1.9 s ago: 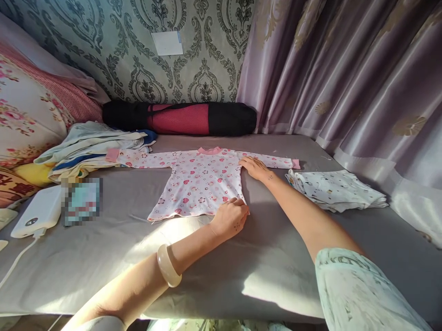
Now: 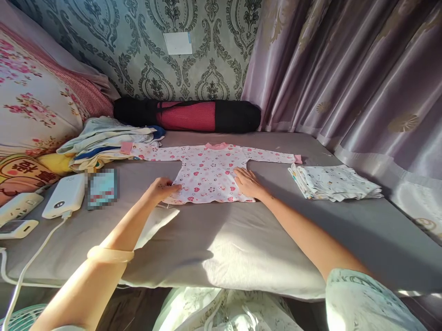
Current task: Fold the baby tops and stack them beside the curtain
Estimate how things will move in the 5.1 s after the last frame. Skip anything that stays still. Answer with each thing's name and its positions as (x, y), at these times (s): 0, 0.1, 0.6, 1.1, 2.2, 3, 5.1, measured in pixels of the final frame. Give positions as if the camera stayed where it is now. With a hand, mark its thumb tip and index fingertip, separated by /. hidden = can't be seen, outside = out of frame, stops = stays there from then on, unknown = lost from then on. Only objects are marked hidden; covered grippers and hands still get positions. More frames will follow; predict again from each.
left hand: (182, 188)/(174, 190) (181, 188)/(171, 191) (179, 192)/(169, 195) (178, 190)/(166, 194) (202, 173)/(196, 164) (213, 161)/(209, 156) (221, 154)/(219, 149)
right hand: (236, 178)/(231, 173) (236, 179)/(232, 172) (245, 185)/(249, 185) unknown

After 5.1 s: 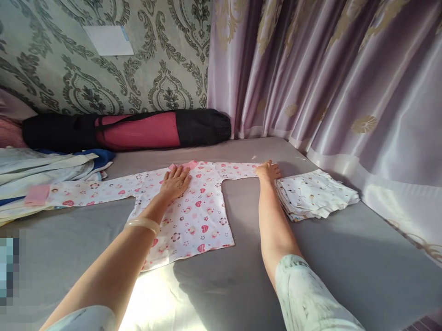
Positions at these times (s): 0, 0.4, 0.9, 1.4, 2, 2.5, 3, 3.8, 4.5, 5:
left hand: (189, 176)/(187, 168) (189, 176)/(187, 168) (201, 174)/(204, 169) (222, 174)/(219, 167) (229, 178)/(222, 167) (183, 164)/(182, 164) (173, 169)/(171, 167) (161, 168)/(161, 163) (156, 179)/(158, 170) (173, 176)/(173, 168)

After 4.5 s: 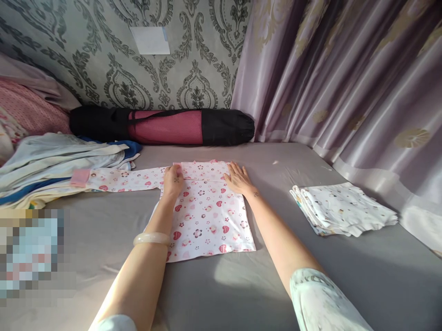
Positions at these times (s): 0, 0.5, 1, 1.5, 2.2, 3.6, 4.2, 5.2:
left hand: (180, 175)/(182, 167) (196, 174)/(195, 166) (196, 175)/(194, 170) (192, 177)/(189, 171) (170, 172)/(168, 161) (194, 177)/(192, 171) (189, 174)/(187, 168) (183, 172)/(182, 165)
right hand: (225, 175)/(228, 165) (216, 171)/(219, 161) (213, 170)/(216, 161) (209, 171)/(213, 162) (185, 171)/(191, 163) (209, 173)/(212, 163) (225, 168)/(231, 161) (213, 166)/(217, 156)

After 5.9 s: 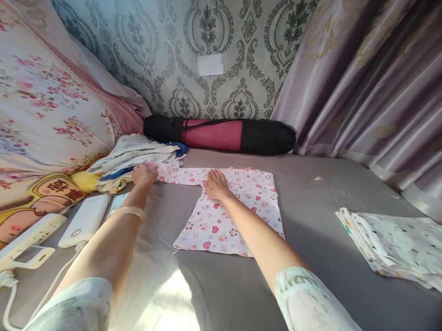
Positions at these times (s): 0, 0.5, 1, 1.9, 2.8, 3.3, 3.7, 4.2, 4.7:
right hand: (204, 181)/(208, 173) (205, 177)/(207, 175) (199, 181)/(207, 171) (250, 170)/(238, 172) (253, 173)/(253, 171) (264, 177)/(261, 176) (267, 178)/(267, 176) (237, 180)/(235, 171) (240, 180)/(241, 172)

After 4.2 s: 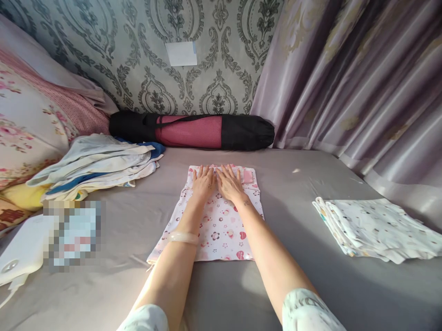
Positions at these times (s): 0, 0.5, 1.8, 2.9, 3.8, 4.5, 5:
left hand: (214, 175)/(213, 168) (211, 176)/(203, 169) (208, 175)/(204, 166) (213, 176)/(211, 168) (206, 196)/(204, 181) (201, 226)/(205, 207) (209, 270)/(218, 259)
right hand: (218, 178)/(216, 169) (221, 178)/(223, 170) (234, 175)/(237, 167) unknown

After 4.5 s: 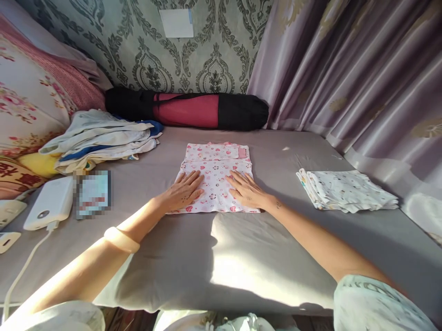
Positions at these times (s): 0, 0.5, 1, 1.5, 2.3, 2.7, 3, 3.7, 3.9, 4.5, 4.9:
white baby top with pink print and cuffs: (216, 177) (216, 177) (214, 177) (214, 177) (215, 177) (215, 177) (215, 168) (215, 158) stops
left hand: (201, 190)/(204, 176) (209, 215)/(215, 211) (212, 206)/(210, 210) (212, 213)/(213, 208) (188, 209)/(195, 206) (168, 202)/(175, 200) (173, 175)/(172, 177) (182, 143)/(181, 146) (184, 140)/(181, 144) (188, 140)/(183, 147) (185, 153)/(181, 158)
right hand: (230, 190)/(226, 178) (233, 221)/(222, 210) (214, 213)/(218, 208) (240, 205)/(234, 207) (250, 208)/(237, 206) (261, 203)/(250, 201) (258, 179)/(255, 182) (248, 147)/(249, 149) (246, 144)/(248, 146) (245, 146)/(248, 148) (251, 152)/(251, 156)

